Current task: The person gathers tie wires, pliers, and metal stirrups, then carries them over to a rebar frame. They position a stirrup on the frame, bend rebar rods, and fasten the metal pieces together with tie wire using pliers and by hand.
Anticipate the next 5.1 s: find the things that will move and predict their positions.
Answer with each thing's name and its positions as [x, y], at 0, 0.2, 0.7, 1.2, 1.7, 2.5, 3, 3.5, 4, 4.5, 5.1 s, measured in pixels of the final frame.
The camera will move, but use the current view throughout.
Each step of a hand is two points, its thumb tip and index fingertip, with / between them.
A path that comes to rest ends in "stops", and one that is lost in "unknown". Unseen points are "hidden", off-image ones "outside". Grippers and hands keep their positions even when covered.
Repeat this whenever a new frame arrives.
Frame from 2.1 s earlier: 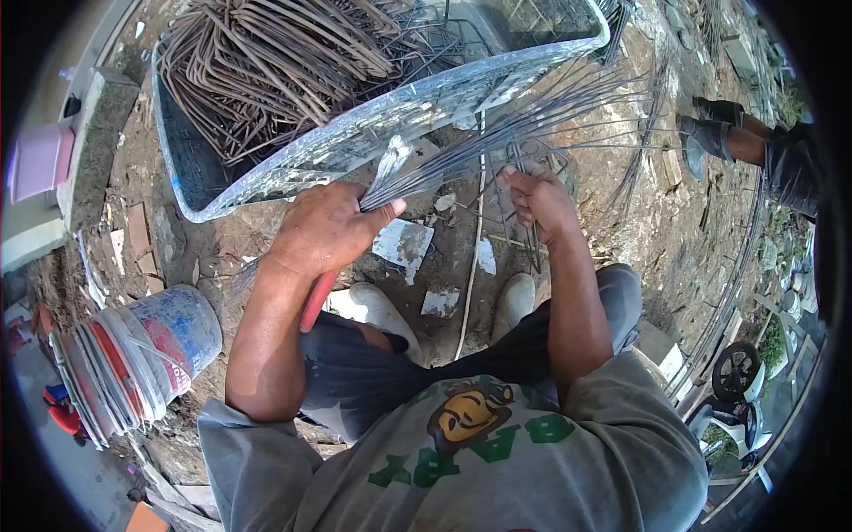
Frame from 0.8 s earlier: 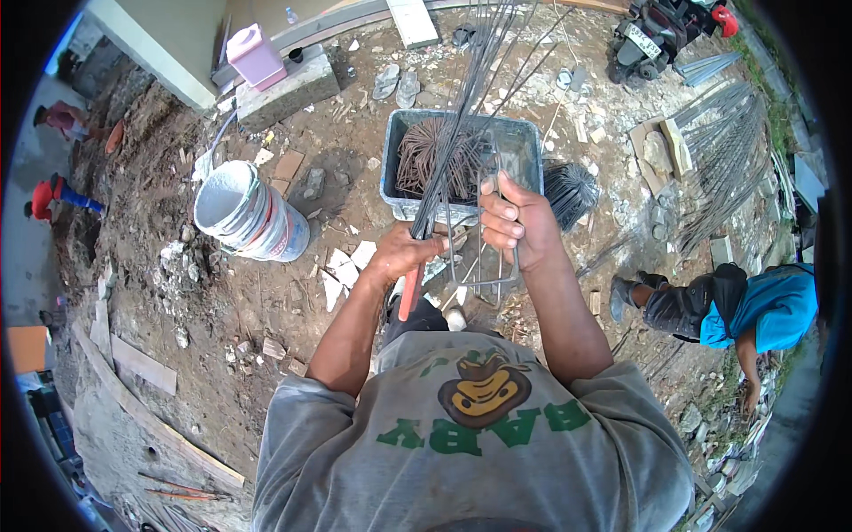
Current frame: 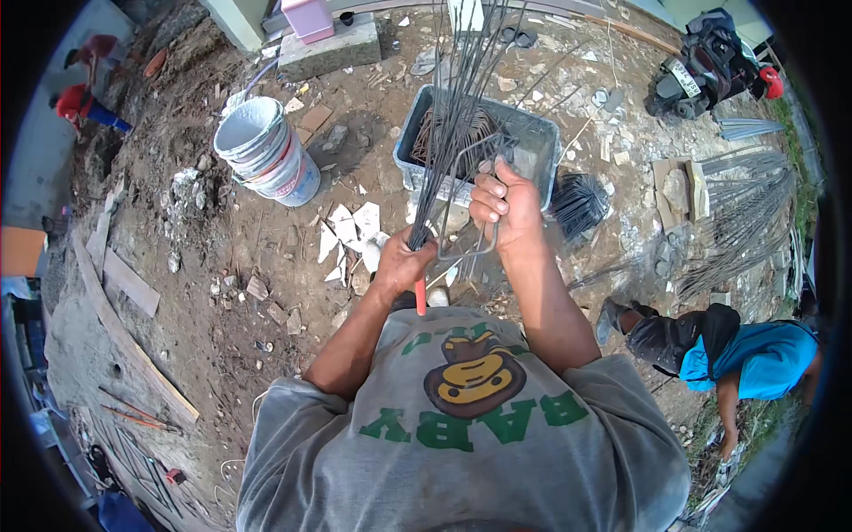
bundle of tie wires: [446, 140] [396, 155] [309, 146] [142, 236] [126, 310] [91, 258] [86, 204] [87, 152] [86, 124] [87, 112] [83, 97]
red-handled pliers: [421, 282] [400, 278] [329, 248] [217, 277] [186, 314] [122, 262] [109, 218] [102, 161] [97, 132] [92, 120] [94, 98]
silver rectangular stirrup: [473, 199] [411, 205] [317, 170] [255, 188] [222, 210] [152, 209] [134, 179] [135, 128] [138, 109] [115, 104] [118, 75]
rusty rectangular stirrup: hidden hidden hidden [223, 239] [186, 276] [129, 236] [118, 197] [113, 144] [105, 124] [100, 109] [104, 87]
left hand: [440, 247]/[437, 248] [415, 247]/[410, 235] [334, 213]/[327, 222] [202, 248]/[208, 254] [171, 293]/[178, 298] [119, 246]/[123, 248] [108, 206]/[111, 207] [104, 152]/[106, 153] [100, 124]/[101, 126] [95, 113]/[96, 115] [96, 93]/[97, 95]
right hand: [502, 158]/[488, 169] [429, 138]/[415, 145] [319, 125]/[308, 136] [245, 173]/[252, 176] [219, 197]/[218, 188] [152, 193]/[148, 191] [140, 165]/[134, 164] [140, 115]/[139, 116] [138, 99]/[139, 100] [116, 99]/[117, 102] [117, 73]/[117, 78]

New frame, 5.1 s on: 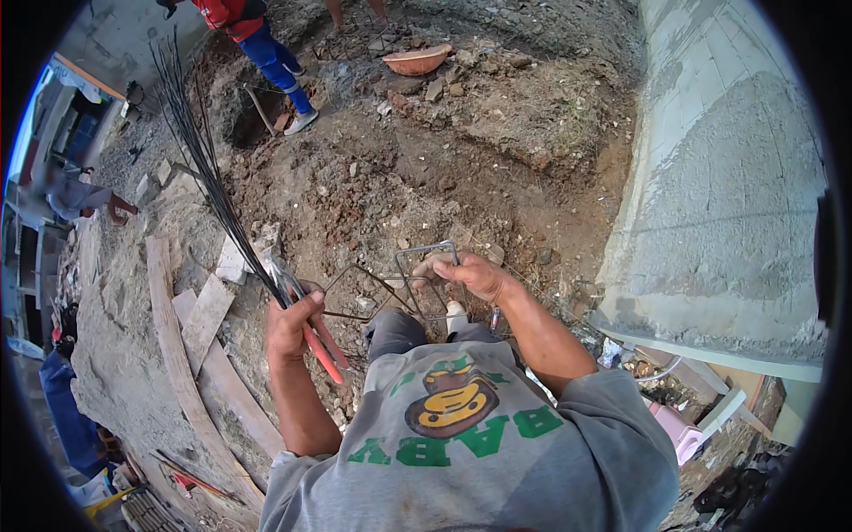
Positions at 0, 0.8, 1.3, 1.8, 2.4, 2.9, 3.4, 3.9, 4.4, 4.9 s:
bundle of tie wires: [233, 226] [290, 44] outside outside outside outside outside outside stops
red-handled pliers: [309, 326] [311, 92] [410, 9] outside outside outside outside outside stops
silver rectangular stirrup: [429, 275] [412, 96] [487, 31] outside outside outside outside outside outside outside
rusty rectangular stirrup: [362, 295] [347, 85] [439, 11] outside outside outside outside outside outside outside
left hand: [316, 298]/[316, 296] [323, 72]/[326, 75] [412, 0]/[413, 5] outside outside outside outside outside stops
right hand: [432, 268]/[416, 273] [423, 77]/[418, 77] [501, 20]/[498, 20] outside outside outside outside outside outside outside

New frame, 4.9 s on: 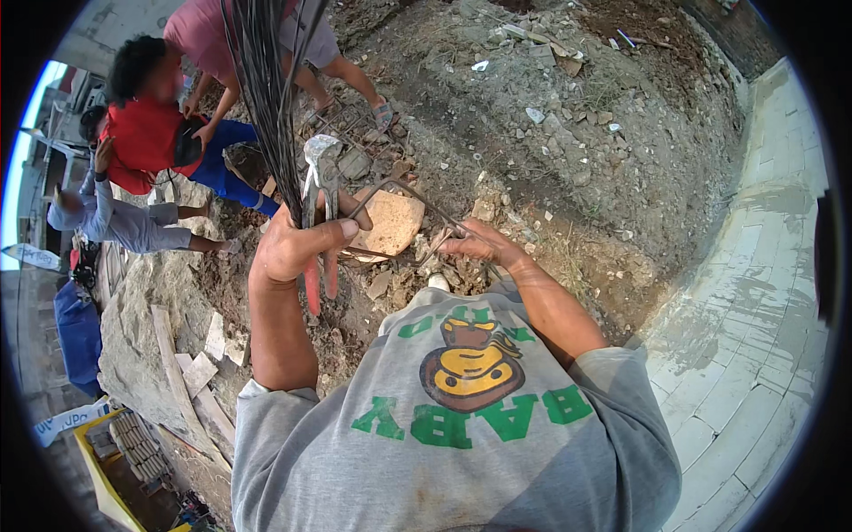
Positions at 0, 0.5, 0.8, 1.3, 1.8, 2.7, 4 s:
bundle of tie wires: [280, 140] [365, 137] [288, 173] [350, 189] [384, 215] [402, 76] outside
red-handled pliers: [319, 223] [360, 289] [317, 299] [358, 299] [393, 319] [397, 146] outside
silver rectangular stirrup: [450, 242] [476, 185] [550, 188] [600, 249] [634, 300] hidden outside
left hand: [348, 230]/[356, 221] [385, 257]/[390, 254] [333, 259]/[336, 260] [358, 267]/[356, 270] [392, 286]/[386, 289] [401, 117]/[399, 129] outside
right hand: [445, 247]/[440, 242] [487, 167]/[494, 184] [569, 170]/[568, 182] [606, 291]/[608, 297] [625, 274]/[631, 284] [586, 160]/[594, 167] outside

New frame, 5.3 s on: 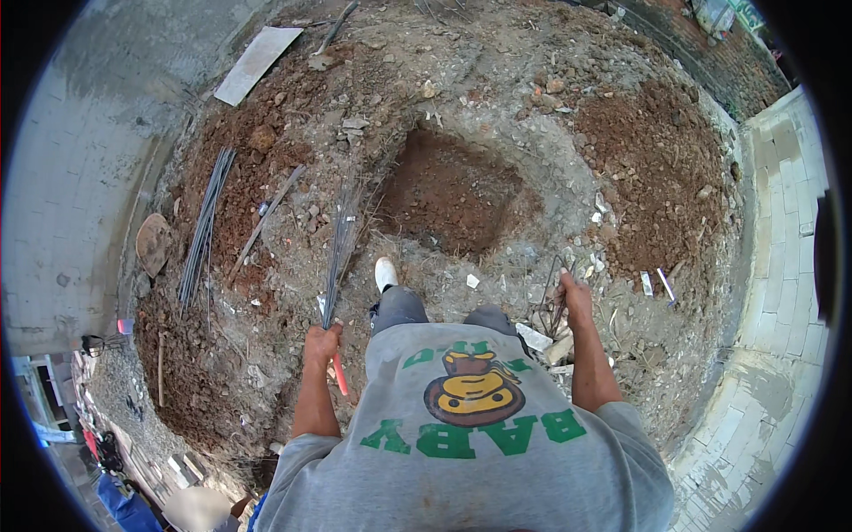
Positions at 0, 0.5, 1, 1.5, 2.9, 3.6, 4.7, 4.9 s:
bundle of tie wires: [335, 266] [295, 189] [339, 135] [417, 20] outside outside outside outside
red-handled pliers: [335, 362] [297, 255] [331, 183] [409, 41] outside outside outside outside
silver rectangular stirrup: [552, 295] [489, 193] [497, 169] [536, 33] hidden outside outside outside
left hand: [339, 324]/[336, 336] [303, 227]/[304, 238] [339, 164]/[339, 176] [417, 34]/[415, 41] outside outside outside outside/[368, 2]
right hand: [561, 269]/[559, 287] [504, 164]/[500, 184] [514, 143]/[509, 154] [538, 29]/[541, 39] outside/[534, 2] outside outside outside

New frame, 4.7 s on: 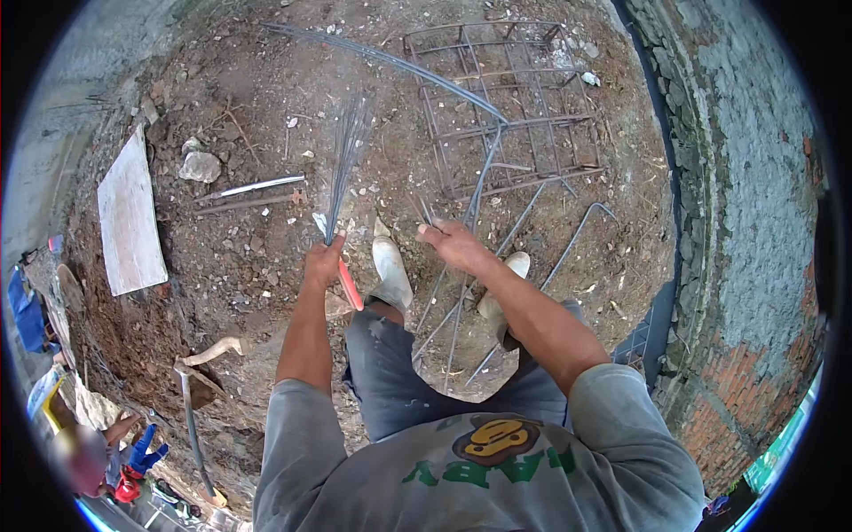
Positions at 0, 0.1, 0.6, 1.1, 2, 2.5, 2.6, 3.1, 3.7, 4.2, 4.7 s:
bundle of tie wires: [342, 180] [343, 173] [353, 170] [331, 174] [316, 210] stops
red-handled pliers: [342, 269] [352, 255] [349, 247] [343, 207] stops
silver rectangular stirrup: [429, 217] [413, 203] [383, 196] [383, 196] [383, 196] [383, 196] [383, 196] [383, 196] [380, 201] [524, 77] [504, 95]
long hooked rebar rod: [399, 64] [399, 64] [399, 64] [399, 64] [399, 64] [399, 64] [399, 64] [399, 64] [399, 64] [399, 64] [429, 81]
long hooked rebar rod: [399, 60] [399, 60] [399, 60] [399, 60] [399, 60] [399, 60] [399, 60] [399, 60] [399, 60] [399, 60] [433, 79]
left hand: [346, 236]/[339, 259] [348, 223]/[344, 244] [353, 218]/[344, 232] [328, 212]/[325, 221] [362, 302]/[357, 296] [444, 401]/[431, 402] [447, 407]/[430, 414] [375, 215]/[373, 213] [382, 229]/[375, 226] [440, 138]/[432, 138] [470, 102]/[471, 106]
right hand: [426, 232]/[436, 227] [403, 213]/[416, 209] [426, 276]/[435, 266] [468, 333]/[476, 327] [496, 415]/[498, 412] [532, 404]/[540, 402] [548, 395]/[554, 393] [392, 210]/[396, 210] [355, 217]/[357, 220] [556, 93]/[550, 91] [533, 104]/[527, 103]

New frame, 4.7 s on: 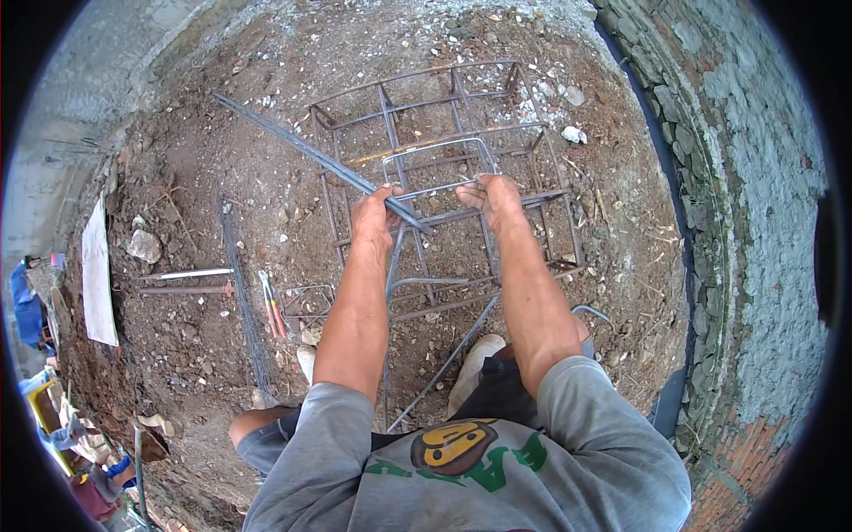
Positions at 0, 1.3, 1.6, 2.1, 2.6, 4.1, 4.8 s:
long hooked rebar rod: [326, 162] [277, 199] [277, 199] [277, 199] [277, 199] [277, 199] [271, 229]
long hooked rebar rod: [329, 160] [282, 199] stops
left hand: [389, 185]/[392, 189] [356, 245]/[340, 231] [366, 206]/[361, 201] [393, 186]/[395, 189] [394, 185]/[398, 191] [347, 278]/[338, 270] [290, 258]/[301, 264]
right hand: [483, 178]/[476, 178] [490, 170]/[497, 175] [487, 169]/[497, 173] [489, 170]/[494, 169] [489, 170]/[493, 173] [369, 285]/[391, 283] [380, 281]/[401, 285]

